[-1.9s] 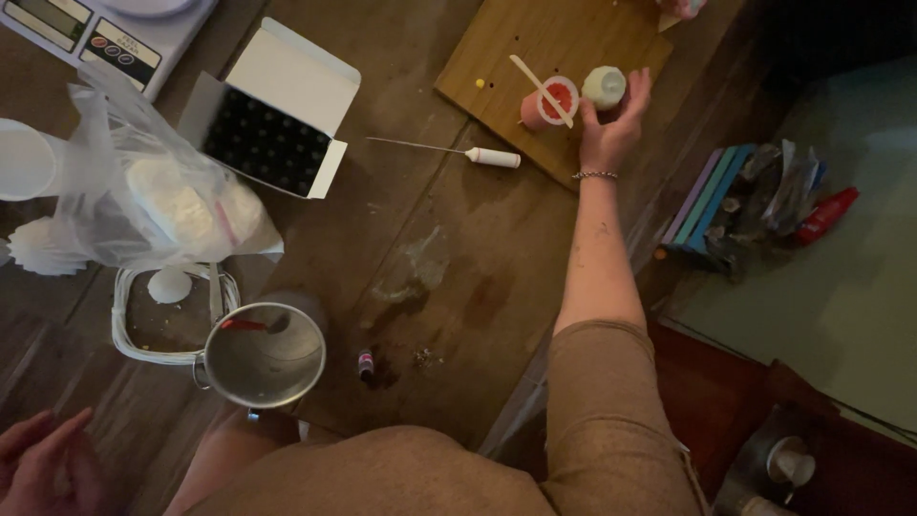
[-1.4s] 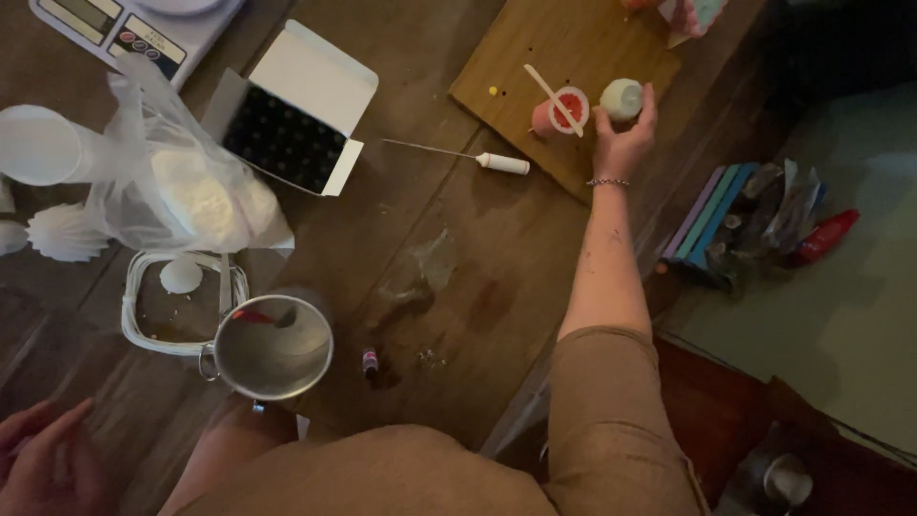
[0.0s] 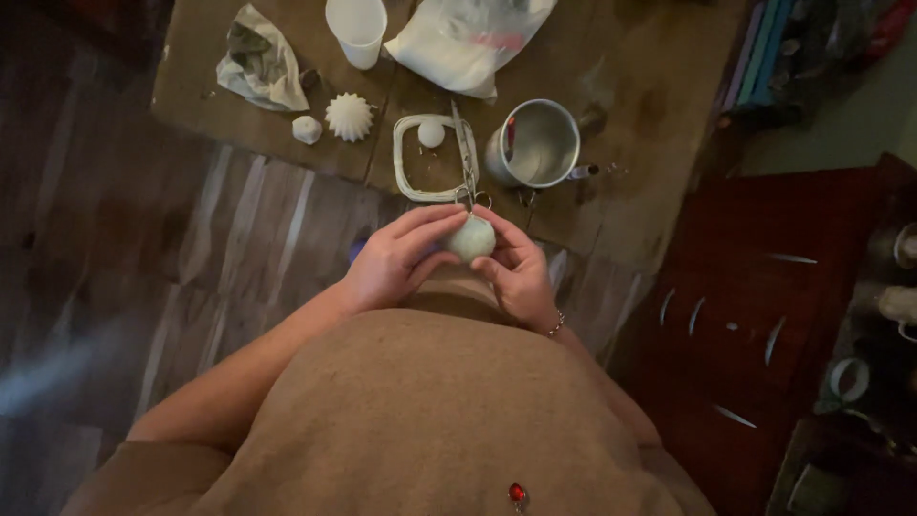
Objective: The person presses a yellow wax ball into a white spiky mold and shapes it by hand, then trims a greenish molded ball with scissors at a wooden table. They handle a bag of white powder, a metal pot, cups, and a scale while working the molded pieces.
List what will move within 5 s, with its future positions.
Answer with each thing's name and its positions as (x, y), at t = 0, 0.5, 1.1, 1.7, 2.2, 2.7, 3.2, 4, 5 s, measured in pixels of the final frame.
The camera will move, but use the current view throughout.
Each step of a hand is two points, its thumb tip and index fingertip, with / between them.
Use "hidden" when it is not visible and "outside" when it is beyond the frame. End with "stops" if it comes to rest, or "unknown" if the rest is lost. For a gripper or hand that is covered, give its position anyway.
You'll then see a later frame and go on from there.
pale green ball-shaped candle mold: (471, 238) (453, 236) (469, 220) (447, 213) (418, 222) (408, 210) (434, 175) (412, 140) (408, 141)
left hand: (452, 261)/(462, 217) (442, 252)/(438, 222) (455, 237)/(450, 226) (432, 233)/(428, 232) (403, 236)/(398, 231) (392, 218)/(384, 185) (419, 179)/(412, 158) (396, 151)/(398, 109) (405, 139)/(390, 129)
right hand: (475, 263)/(477, 211) (458, 260)/(462, 217) (473, 247)/(468, 213) (457, 244)/(458, 225) (431, 253)/(419, 203) (431, 236)/(422, 197) (446, 194)/(433, 159) (424, 156)/(422, 128) (432, 144)/(429, 127)

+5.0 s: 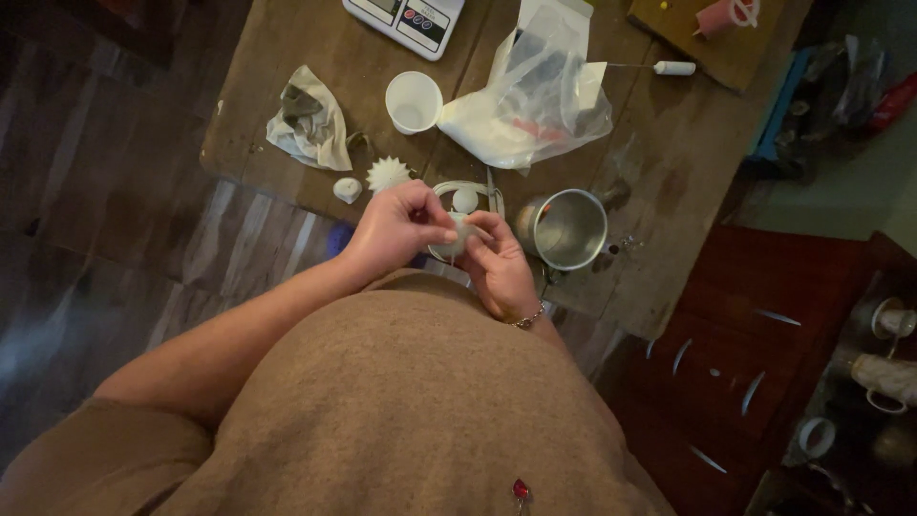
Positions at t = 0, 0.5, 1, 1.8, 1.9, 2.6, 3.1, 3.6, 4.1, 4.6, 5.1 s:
left hand: (452, 237)/(438, 226) (455, 229)/(453, 203) (447, 236)/(454, 206) (454, 239)/(442, 229) (454, 240)/(443, 228) (441, 250)/(450, 213) (449, 253)/(454, 215) (449, 247)/(452, 214) (448, 243)/(439, 230) (445, 242)/(437, 231) (443, 258)/(450, 213)
right hand: (474, 237)/(472, 220) (461, 249)/(463, 206) (469, 244)/(470, 214) (471, 240)/(477, 231) (472, 240)/(478, 232) (479, 236)/(473, 215) (462, 248)/(465, 214) (466, 246)/(473, 221) (466, 248)/(473, 231) (457, 258)/(464, 221) (471, 248)/(471, 214)

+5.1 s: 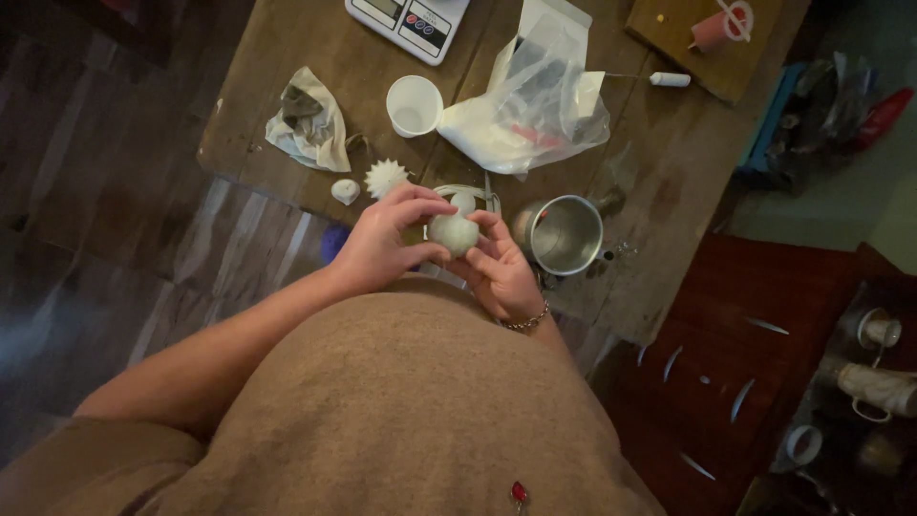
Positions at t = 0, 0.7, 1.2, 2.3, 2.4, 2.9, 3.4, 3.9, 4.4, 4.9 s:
left hand: (443, 258)/(451, 214) (448, 247)/(442, 229) (448, 244)/(439, 236) (447, 250)/(452, 220) (448, 250)/(451, 222) (443, 246)/(437, 230) (449, 244)/(442, 234) (438, 252)/(449, 245) (443, 247)/(450, 222) (437, 255)/(437, 217)
right hand: (470, 249)/(471, 216) (464, 249)/(474, 231) (466, 249)/(475, 230) (453, 268)/(463, 225) (453, 268)/(464, 225) (448, 270)/(460, 227) (454, 264)/(472, 231) (461, 259)/(478, 231) (460, 265)/(477, 233) (470, 252)/(475, 221)

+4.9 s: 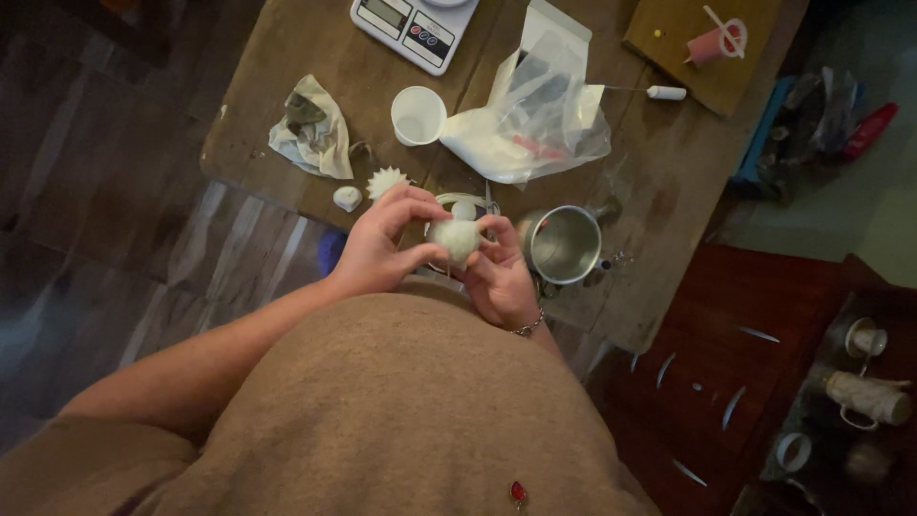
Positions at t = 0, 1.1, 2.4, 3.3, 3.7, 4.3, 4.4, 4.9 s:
pale green ball-shaped candle mold: (456, 241) (454, 241) (459, 229) (463, 217) (472, 209) stops
left hand: (442, 257)/(443, 218) (431, 252)/(441, 241) (446, 220)/(442, 221) (454, 224)/(461, 208) (465, 222)/(472, 202) (470, 201)/(471, 186) (472, 201)/(471, 188) (466, 212)/(470, 194)
right hand: (474, 254)/(479, 223) (479, 244)/(477, 222) (460, 248)/(476, 223) (471, 234)/(482, 204) (474, 225)/(483, 202) (476, 227)/(493, 198) stops

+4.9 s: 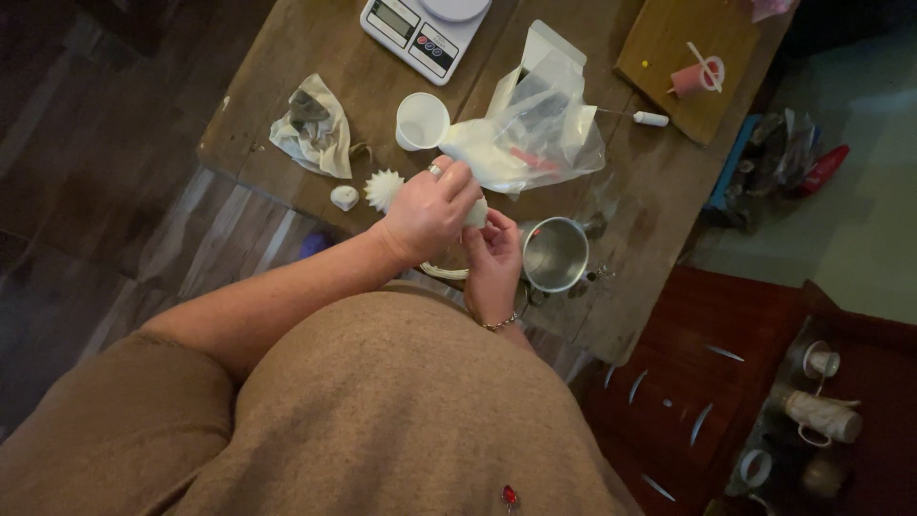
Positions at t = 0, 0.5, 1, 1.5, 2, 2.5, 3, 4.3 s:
pale green ball-shaped candle mold: (474, 211) (480, 208) (472, 206) (474, 202) (469, 201) (456, 198) (447, 212) (490, 213)
left hand: (466, 215)/(471, 197) (467, 214)/(476, 198) (467, 205)/(469, 193) (466, 204)/(465, 187) (465, 198)/(462, 185) (451, 191)/(448, 179) (442, 193)/(439, 183) (478, 201)/(472, 202)
right hand: (471, 229)/(486, 212) (478, 228)/(489, 213) (471, 224)/(476, 200) (475, 218)/(479, 212) (474, 217)/(468, 206) (463, 214)/(456, 214) (463, 219)/(456, 221) (476, 228)/(502, 201)

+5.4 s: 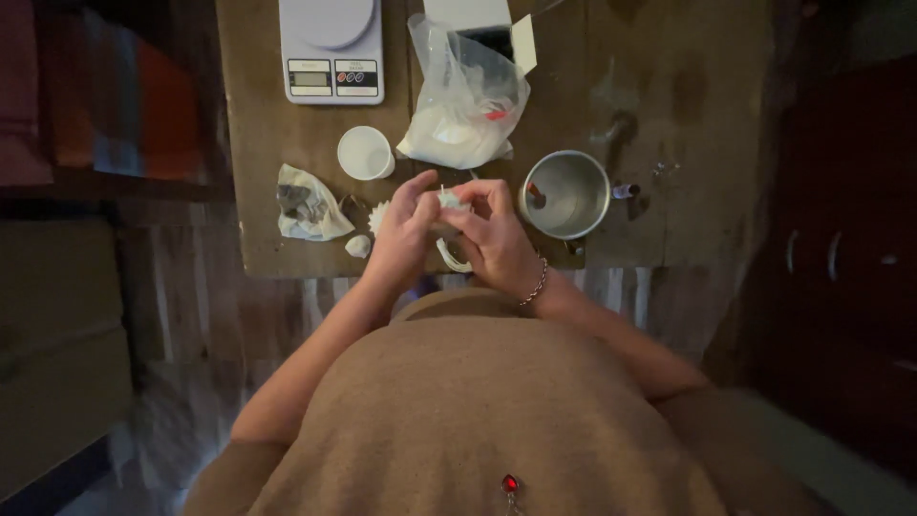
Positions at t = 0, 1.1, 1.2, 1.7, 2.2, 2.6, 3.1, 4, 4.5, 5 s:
pale green ball-shaped candle mold: (449, 205) (428, 231) (424, 235) (429, 239) (424, 236) (425, 233) (427, 234) stops
left hand: (426, 193)/(430, 174) (416, 206)/(435, 189) (420, 203)/(436, 190) (419, 207)/(442, 205) (404, 204)/(433, 199) (404, 210)/(429, 204) (398, 202)/(425, 209) (411, 202)/(440, 214) stops
right hand: (462, 232)/(443, 209) (446, 250)/(431, 219) (442, 248)/(422, 224) (440, 258)/(434, 232) (434, 254)/(424, 218) (438, 249)/(435, 218) (441, 251)/(430, 208) (441, 250)/(428, 210) (444, 247)/(436, 219) (442, 247)/(433, 217)

